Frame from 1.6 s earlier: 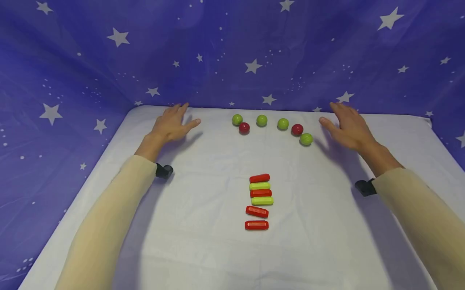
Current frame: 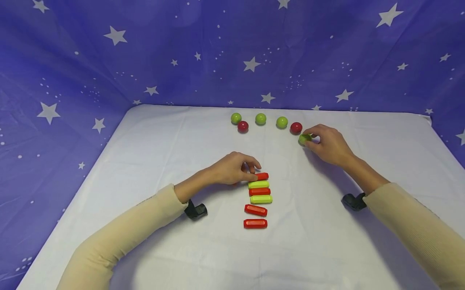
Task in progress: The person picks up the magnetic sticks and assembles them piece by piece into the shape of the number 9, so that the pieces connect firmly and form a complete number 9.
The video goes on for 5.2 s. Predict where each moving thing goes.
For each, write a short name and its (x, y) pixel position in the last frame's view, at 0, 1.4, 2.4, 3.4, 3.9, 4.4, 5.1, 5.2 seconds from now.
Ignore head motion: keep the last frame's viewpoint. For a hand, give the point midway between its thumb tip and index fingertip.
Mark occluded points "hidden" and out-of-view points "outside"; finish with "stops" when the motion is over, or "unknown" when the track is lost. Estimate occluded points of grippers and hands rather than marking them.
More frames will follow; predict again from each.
green magnetic ball: (304, 139) (298, 141) (281, 153) stops
red magnetic stick: (259, 176) (257, 173) (257, 174) (257, 161) (258, 151) (264, 152) stops
left hand: (258, 175) (256, 176) (256, 176) (256, 164) (257, 153) (262, 153) stops
right hand: (305, 139) (297, 141) (279, 154) unknown

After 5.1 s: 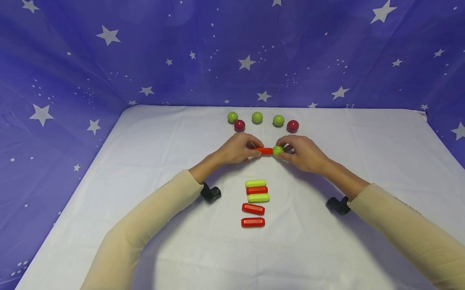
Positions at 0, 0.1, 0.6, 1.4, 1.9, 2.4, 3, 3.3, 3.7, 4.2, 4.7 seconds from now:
left hand: (261, 152) (261, 152) (260, 152) (252, 142) (239, 127) (228, 115) stops

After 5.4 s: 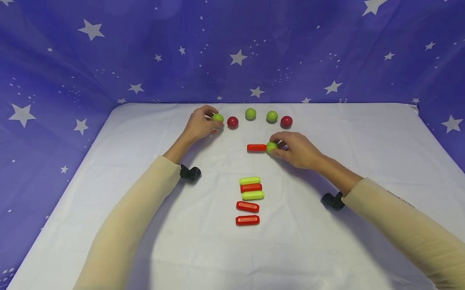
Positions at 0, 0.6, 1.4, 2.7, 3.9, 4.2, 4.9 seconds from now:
green magnetic ball: (217, 119) (222, 129) (230, 141) (240, 145) stops
left hand: (219, 118) (225, 129) (232, 141) (243, 146) (239, 147) (247, 165) (251, 179)

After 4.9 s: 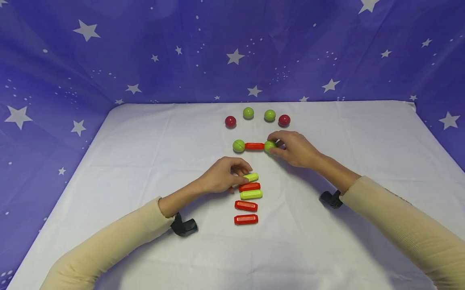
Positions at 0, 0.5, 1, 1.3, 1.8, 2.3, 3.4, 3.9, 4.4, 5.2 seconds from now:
yellow magnetic stick: (249, 178) (242, 172) (234, 165) (234, 165) (235, 163) (235, 163) (238, 162) stops
left hand: (249, 178) (241, 172) (234, 166) (235, 165) (238, 159) (238, 161) (241, 158) (241, 157) (240, 157) (229, 136)

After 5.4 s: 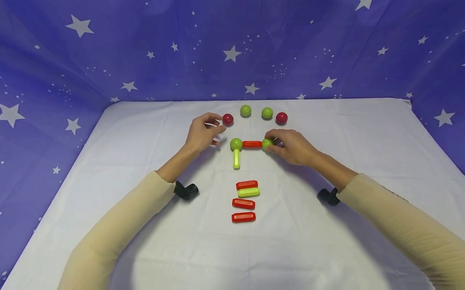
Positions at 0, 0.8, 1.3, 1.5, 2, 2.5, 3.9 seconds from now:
red magnetic ball: (228, 119) (228, 119) (228, 119) (227, 119) (227, 120) (226, 124) (230, 156)
left hand: (223, 123) (229, 116) (230, 119) (230, 118) (229, 120) (228, 124) (233, 157)

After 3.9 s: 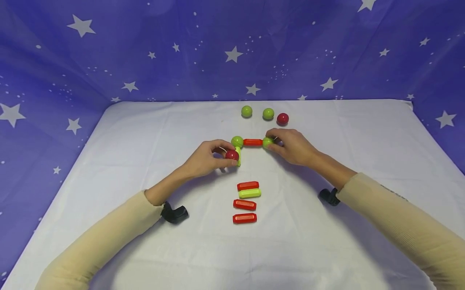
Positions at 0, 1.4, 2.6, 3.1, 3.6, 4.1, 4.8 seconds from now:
red magnetic ball: (232, 157) (237, 172) (237, 170) stops
red magnetic stick: (248, 185) (248, 185) (248, 185) (248, 185) (248, 185) (247, 186) (256, 179)
left hand: (234, 158) (242, 171) stops
right hand: (266, 144) (266, 144) (266, 144) (268, 141) (255, 164) (249, 181) (257, 177)

